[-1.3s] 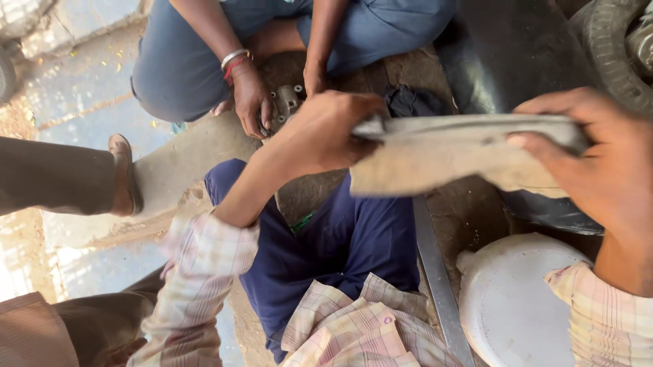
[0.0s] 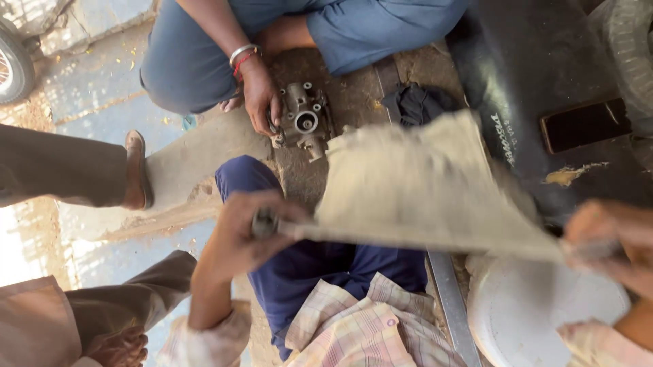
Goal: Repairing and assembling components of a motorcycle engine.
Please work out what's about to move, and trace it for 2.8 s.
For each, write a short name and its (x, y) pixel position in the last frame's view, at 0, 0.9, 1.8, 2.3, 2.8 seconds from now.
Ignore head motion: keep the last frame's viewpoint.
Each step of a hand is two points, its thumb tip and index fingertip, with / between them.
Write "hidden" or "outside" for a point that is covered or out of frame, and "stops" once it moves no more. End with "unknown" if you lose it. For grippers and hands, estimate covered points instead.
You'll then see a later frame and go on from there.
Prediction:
beige cloth rag: (418, 194) (382, 195) (392, 200) (406, 190) (426, 168)
small metal cylinder: (264, 223) (378, 219) (336, 189) (298, 142) (355, 151)
left hand: (292, 224)/(300, 203) (393, 216)/(388, 206) (351, 192)/(362, 178) (307, 133)/(317, 119) (385, 161)/(384, 144)
right hand: (578, 259)/(579, 250) (412, 214)/(410, 200) (423, 206)/(422, 195) (452, 194)/(447, 179) (472, 156)/(463, 137)

